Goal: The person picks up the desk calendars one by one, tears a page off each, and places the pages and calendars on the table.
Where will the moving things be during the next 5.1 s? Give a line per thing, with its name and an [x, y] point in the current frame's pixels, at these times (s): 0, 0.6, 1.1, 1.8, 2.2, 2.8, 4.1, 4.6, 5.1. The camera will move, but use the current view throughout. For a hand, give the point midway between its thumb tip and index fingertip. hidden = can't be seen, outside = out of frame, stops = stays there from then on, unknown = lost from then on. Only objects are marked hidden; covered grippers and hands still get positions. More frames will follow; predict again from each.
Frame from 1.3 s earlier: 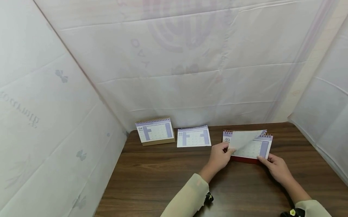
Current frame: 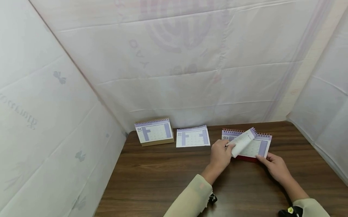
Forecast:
white and purple calendar page: [242, 142] [241, 141] [242, 142] [239, 141] [236, 139] [233, 139] [220, 138] [212, 137] [208, 138]
left hand: [230, 146] [228, 144] [228, 145] [225, 142] [221, 141] [218, 138] [202, 135] [193, 135] [186, 137]

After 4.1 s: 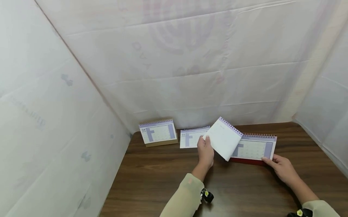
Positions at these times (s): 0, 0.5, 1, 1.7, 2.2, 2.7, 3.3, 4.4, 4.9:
white and purple calendar page: [223, 139] [216, 138] [211, 139] [212, 138] [230, 146] [238, 150] [221, 147] hidden [202, 140]
left hand: [206, 136] [197, 136] [190, 138] [191, 136] [219, 144] [231, 150] [222, 147] unknown

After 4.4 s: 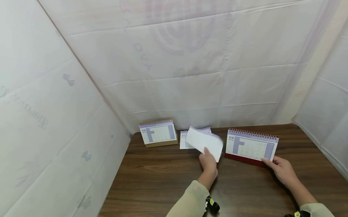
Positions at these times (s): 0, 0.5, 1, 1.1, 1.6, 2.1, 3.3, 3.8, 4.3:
desk calendar with red base: [252, 147] [252, 147] [252, 147] [251, 146] [251, 147] [253, 147] [283, 138] [292, 133] [291, 133]
white and purple calendar page: hidden [202, 140] [206, 140] [206, 140] [208, 136] [214, 135] [222, 140] [226, 142] [225, 145]
right hand: [259, 159] [260, 159] [260, 159] [260, 159] [261, 159] [267, 160] [299, 150] [309, 146] [308, 148]

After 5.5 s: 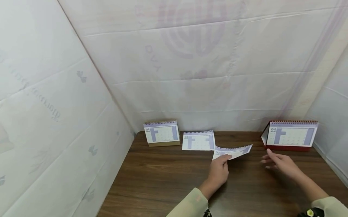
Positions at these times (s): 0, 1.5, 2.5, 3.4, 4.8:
white and purple calendar page: [233, 153] [240, 162] [239, 147] [237, 142] [237, 142]
left hand: [225, 159] [226, 169] [226, 155] [227, 149] [228, 151]
right hand: [263, 155] [256, 168] [255, 155] [251, 149] [252, 149]

